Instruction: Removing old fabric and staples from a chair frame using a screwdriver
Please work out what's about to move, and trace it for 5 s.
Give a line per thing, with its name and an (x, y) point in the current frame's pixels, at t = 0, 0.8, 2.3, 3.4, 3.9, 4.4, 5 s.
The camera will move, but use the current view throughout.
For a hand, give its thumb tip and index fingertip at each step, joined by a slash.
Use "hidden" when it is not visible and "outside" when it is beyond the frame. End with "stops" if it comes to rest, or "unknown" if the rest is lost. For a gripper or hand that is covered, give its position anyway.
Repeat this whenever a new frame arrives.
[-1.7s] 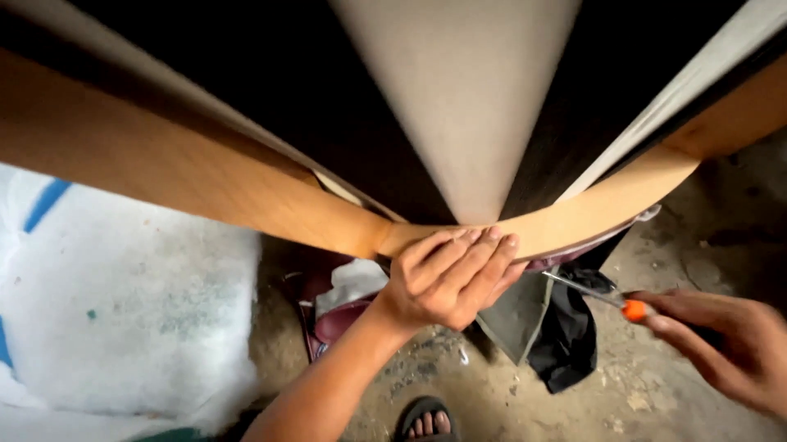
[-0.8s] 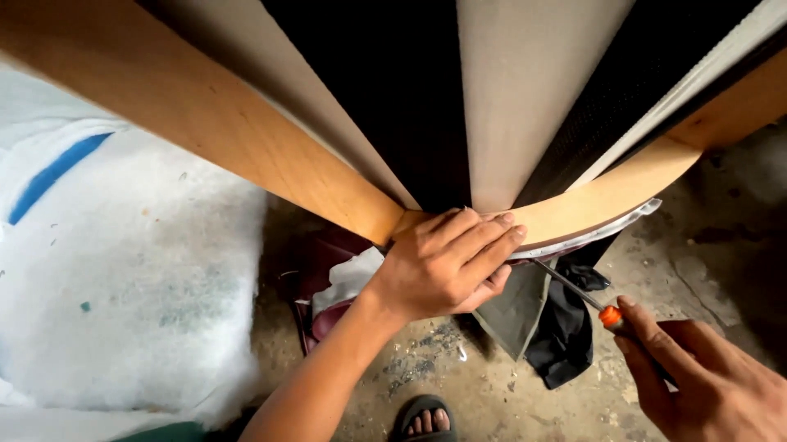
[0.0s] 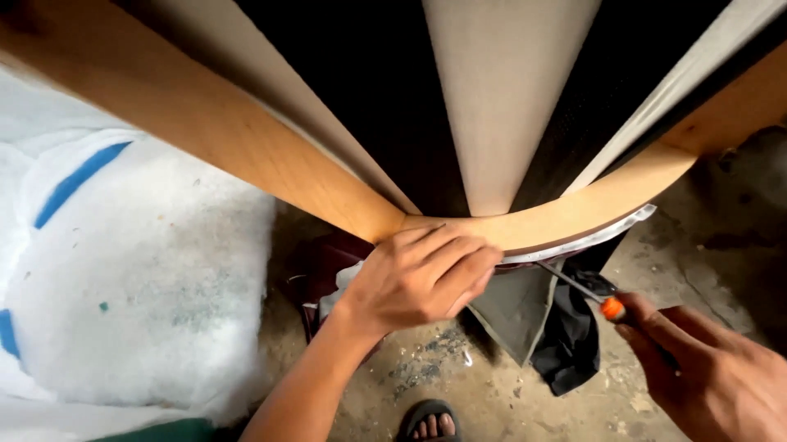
orange and gray screwdriver: (614, 309) (624, 307) (643, 297) (635, 300) (597, 309) (615, 295) (600, 316)
left hand: (482, 259)/(491, 257) (491, 275)/(500, 267) (492, 243)/(507, 232) (484, 241)/(489, 236) (478, 246)/(487, 237) stops
right hand: (628, 323)/(626, 294) (632, 327)/(631, 289) (650, 307)/(645, 281) (648, 306)/(634, 283) (593, 326)/(596, 294) (607, 306)/(614, 274) (608, 319)/(596, 342)

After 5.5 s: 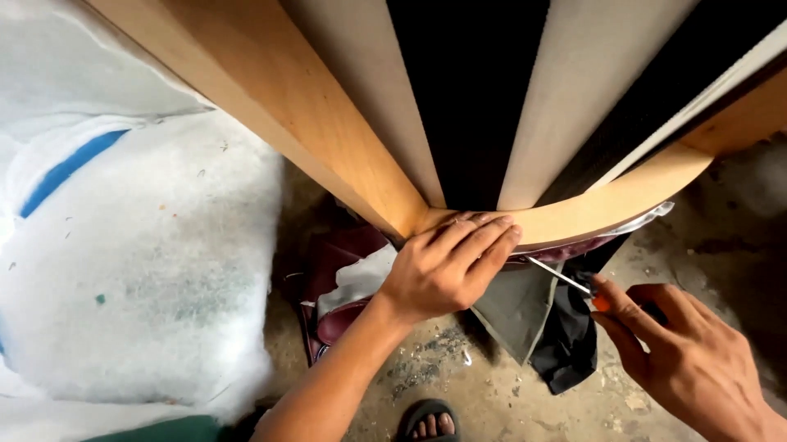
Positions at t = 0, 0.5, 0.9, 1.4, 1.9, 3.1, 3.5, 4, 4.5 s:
orange and gray screwdriver: (601, 301) (608, 302) (592, 311) (633, 305) (624, 293) (615, 313) (601, 317) (630, 359) (608, 284)
wooden chair with maroon upholstery: (473, 147) (474, 149) (490, 147) (488, 147) (478, 151) (481, 138) (490, 134) (510, 122) (480, 125)
left hand: (513, 231)/(517, 229) (524, 244)/(518, 228) (524, 234)/(522, 228) (513, 231)/(518, 227) (469, 245)/(443, 246) (479, 248)/(349, 199) (497, 235)/(357, 184) (514, 224)/(389, 182) (484, 223)/(390, 175)
right hand: (602, 317)/(599, 276) (611, 322)/(593, 278) (600, 298)/(590, 346) (644, 319)/(613, 290) (659, 326)/(621, 284) (616, 329)/(604, 300) (602, 327)/(592, 327) (630, 365)/(603, 361) (620, 303)/(613, 262)

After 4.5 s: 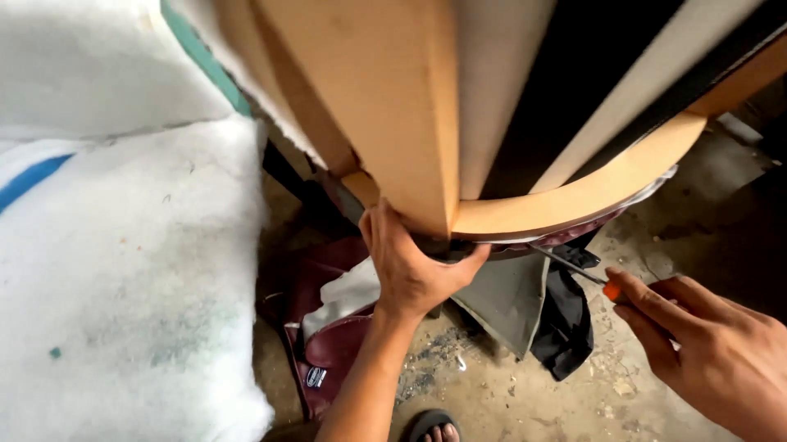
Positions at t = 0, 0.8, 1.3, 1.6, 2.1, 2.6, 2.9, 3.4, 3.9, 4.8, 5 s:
orange and gray screwdriver: (614, 291) (581, 306) (607, 315) (596, 314) (555, 340) (536, 314) (571, 282) (570, 333) (568, 301) (606, 309) (610, 306)
wooden chair with maroon upholstery: (480, 141) (490, 135) (495, 140) (494, 141) (501, 139) (505, 132) (501, 132) (497, 131) (501, 135) (494, 141) (493, 142)
left hand: (488, 239)/(393, 200) (488, 236)/(406, 185) (486, 239)/(407, 188) (487, 238)/(410, 189) (490, 238)/(415, 192) (489, 242)/(420, 205) (491, 239)/(417, 198) (489, 236)/(415, 193) (491, 241)/(409, 191) stops
right hand: (628, 309)/(616, 269) (592, 323)/(569, 303) (620, 332)/(609, 312) (611, 329)/(593, 309) (569, 336)/(535, 344) (526, 327)/(544, 304) (567, 281)/(570, 271) (591, 336)/(548, 353) (565, 316)/(572, 288) (617, 324)/(620, 299) (615, 325)/(619, 292)

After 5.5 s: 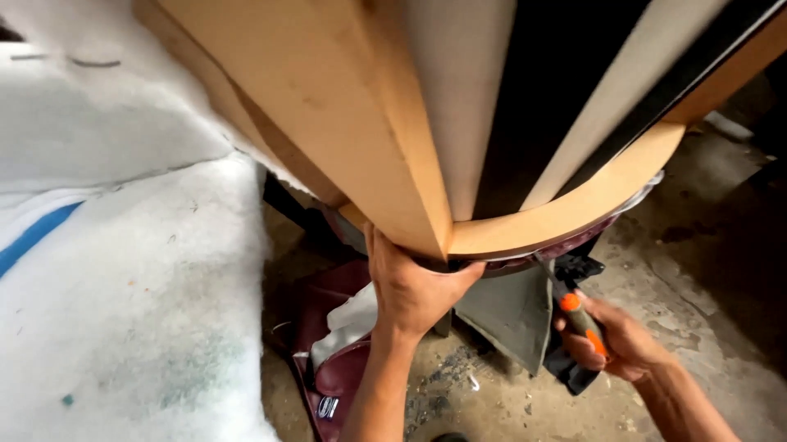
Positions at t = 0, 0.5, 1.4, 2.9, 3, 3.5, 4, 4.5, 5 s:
orange and gray screwdriver: (572, 306) (584, 314) (568, 306) (556, 289) (550, 291) (540, 323) (529, 312) (587, 301) (596, 292)
wooden chair with maroon upholstery: (477, 157) (460, 165) (438, 173) (450, 177) (450, 181) (459, 166) (462, 161) (466, 164) (461, 168)
left hand: (482, 258)/(399, 213) (468, 252)/(397, 211) (456, 252)/(397, 209) (474, 255)/(392, 205) (474, 256)/(392, 206) (473, 265)/(391, 204) (476, 265)/(391, 201) (485, 258)/(390, 206) (491, 256)/(381, 219)
right hand: (579, 295)/(562, 330) (600, 333)/(599, 304) (593, 315)/(580, 289) (562, 299)/(571, 298) (553, 297)/(567, 296) (552, 340)/(550, 312) (542, 313)/(529, 348) (602, 310)/(598, 295) (603, 305)/(605, 293)

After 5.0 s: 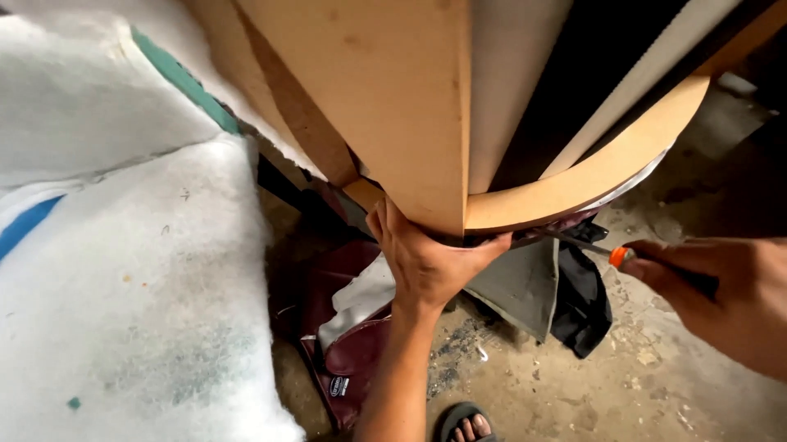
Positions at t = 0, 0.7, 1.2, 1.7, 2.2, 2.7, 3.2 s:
orange and gray screwdriver: (621, 258) (602, 264) (589, 274) (561, 271) (660, 257) (651, 241) (577, 258)
left hand: (509, 226)/(397, 193) (496, 212)/(391, 179) (503, 214)/(401, 185) (502, 216)/(401, 191) (498, 220)/(403, 195) (502, 213)/(395, 185) (501, 214)/(401, 195)
right hand: (630, 271)/(629, 258) (606, 276)/(609, 263) (604, 281)/(596, 287) (578, 270)/(552, 287) (675, 267)/(667, 249) (654, 255)/(653, 238) (590, 255)/(559, 261)

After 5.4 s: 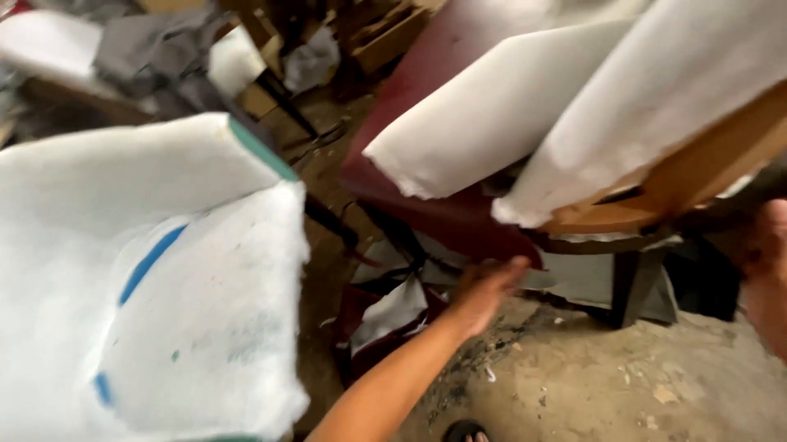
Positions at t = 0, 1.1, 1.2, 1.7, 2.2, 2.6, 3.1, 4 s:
orange and gray screwdriver: hidden (618, 270) (619, 266) (614, 295) (654, 283) (653, 276) (629, 291) (681, 283)
wooden chair with maroon upholstery: (566, 141) (493, 140) (486, 137) (475, 139) (506, 134) (497, 134) (488, 131) (539, 125)
left hand: (521, 262)/(525, 270) (551, 186)/(600, 120) (549, 202)/(583, 116) (524, 168)/(555, 182) (564, 177)/(573, 154) (558, 175)/(565, 160) (542, 160)/(525, 179) (585, 162)/(536, 178)
right hand: (776, 209)/(766, 250) (625, 290)/(629, 252) (625, 287)/(633, 252) (615, 309)/(614, 290) (665, 300)/(662, 257) (670, 307)/(659, 254) (632, 299)/(616, 315) (700, 304)/(696, 261)

